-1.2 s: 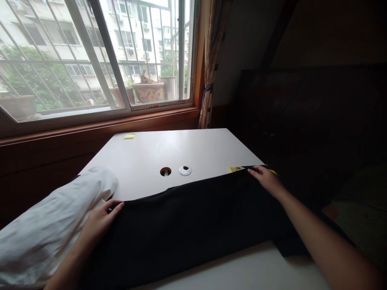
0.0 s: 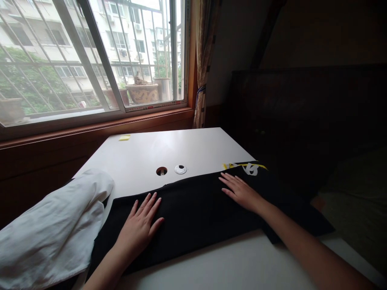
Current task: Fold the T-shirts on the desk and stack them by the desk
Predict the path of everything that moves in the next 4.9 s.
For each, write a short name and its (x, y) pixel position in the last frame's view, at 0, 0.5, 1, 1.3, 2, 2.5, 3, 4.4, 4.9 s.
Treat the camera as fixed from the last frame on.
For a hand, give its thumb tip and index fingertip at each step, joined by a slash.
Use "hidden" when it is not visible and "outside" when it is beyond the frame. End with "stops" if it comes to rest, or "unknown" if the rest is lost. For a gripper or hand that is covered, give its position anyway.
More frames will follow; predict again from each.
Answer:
plain black T-shirt: (189, 213) (193, 212) (193, 212) (193, 212) (193, 212) (195, 211) stops
left hand: (162, 220)/(163, 200) (135, 208)/(135, 193) (168, 229)/(172, 208) (154, 219)/(156, 200) (139, 211)/(139, 195) (137, 213)/(138, 196) (140, 215)/(141, 199) (133, 212)/(134, 195) (131, 211)/(133, 195)
right hand: (224, 189)/(218, 178) (241, 183)/(237, 174) (244, 182)/(240, 175) (245, 182)/(242, 176) (253, 185)/(255, 183) (262, 195)/(271, 199) (271, 187)/(274, 193) (287, 217)/(285, 214) (286, 214)/(286, 215)

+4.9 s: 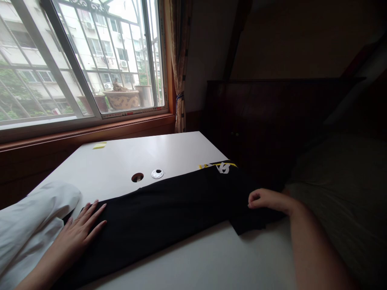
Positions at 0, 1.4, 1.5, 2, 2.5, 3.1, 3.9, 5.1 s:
left hand: (99, 223)/(103, 206) (121, 231)/(127, 211) (124, 230)/(129, 210) (136, 233)/(141, 211) unknown
right hand: (249, 205)/(250, 206) (226, 179)/(223, 176) (223, 179)/(220, 176) (150, 224)/(145, 204) (180, 191)/(177, 178) (211, 173)/(208, 167) (222, 182)/(228, 183) (224, 175)/(220, 167)

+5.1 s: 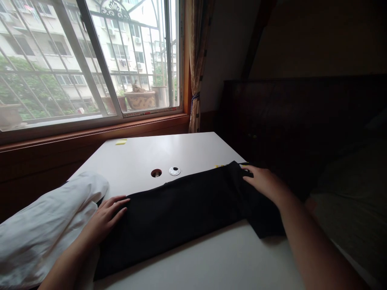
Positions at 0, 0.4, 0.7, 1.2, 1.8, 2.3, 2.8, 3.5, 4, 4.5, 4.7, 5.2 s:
plain black T-shirt: (183, 210) (154, 224) (154, 235) (172, 236) (171, 233) (169, 231) (169, 229) (168, 229) (167, 229) (161, 231) (159, 233) (159, 237)
left hand: (125, 209)/(130, 201) (122, 210)/(127, 203) (120, 209)/(126, 204) (131, 212)/(133, 220) (137, 226)/(132, 228) (135, 214)/(130, 218) (133, 210)/(136, 205) (132, 206)/(133, 202) (131, 206)/(132, 202) (114, 209)/(119, 207) (112, 210)/(121, 202) (147, 223)/(151, 204)
right hand: (245, 177)/(241, 168) (160, 205)/(153, 193) (166, 215)/(162, 202) (202, 201)/(195, 193) (184, 272)/(185, 265) outside/(179, 285) (177, 287)/(181, 284) outside/(159, 284) outside outside outside (169, 229)/(162, 207)

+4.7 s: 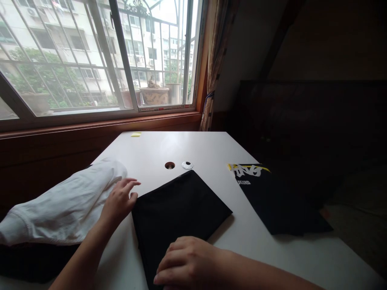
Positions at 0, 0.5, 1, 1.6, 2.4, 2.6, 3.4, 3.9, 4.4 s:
plain black T-shirt: (178, 215) (177, 219) (177, 219) (177, 219) (173, 216) (173, 217) (176, 213) (192, 206) (213, 210)
left hand: (135, 191)/(141, 186) (164, 208)/(167, 192) unknown
right hand: (165, 289)/(158, 281) (185, 215)/(178, 195) (185, 196)/(180, 181) (197, 177)/(196, 169) (210, 203)/(206, 189) (213, 205)/(207, 192) (224, 199)/(214, 192) (222, 185)/(216, 173) (233, 195)/(225, 193)

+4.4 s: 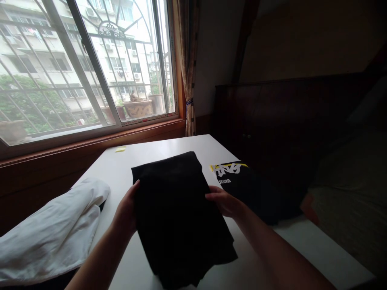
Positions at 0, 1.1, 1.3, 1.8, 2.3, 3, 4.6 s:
plain black T-shirt: (178, 216) (181, 215) (182, 215) (172, 207) (171, 212) (167, 218) (164, 228)
left hand: (144, 184)/(151, 183) (147, 235)/(154, 224) (149, 239)/(160, 221) (147, 235)/(153, 217) (141, 245)/(154, 236) (151, 261)/(156, 253) (119, 275)/(127, 276)
right hand: (204, 197)/(199, 196) (206, 192)/(207, 189) (207, 203)/(206, 191) (199, 196)/(197, 183) (197, 197)/(201, 197) (195, 202)/(194, 184) (208, 220)/(201, 204)

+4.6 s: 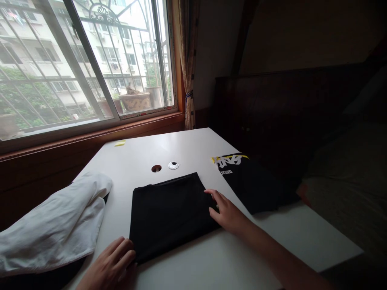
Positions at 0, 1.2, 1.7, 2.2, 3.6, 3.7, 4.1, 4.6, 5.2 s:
plain black T-shirt: (171, 215) (171, 213) (178, 215) (182, 227) (181, 215) (183, 207) (188, 197) (186, 216) (184, 218)
left hand: (130, 260)/(137, 261) (121, 261)/(150, 242) (128, 257)/(141, 246) unknown
right hand: (212, 208)/(205, 193) (224, 222)/(211, 225) (230, 212)/(222, 208) (211, 171)/(212, 164) (197, 185)/(194, 176) (200, 183)/(197, 174) (209, 183)/(209, 177) (217, 215)/(225, 213) (204, 207)/(205, 202)

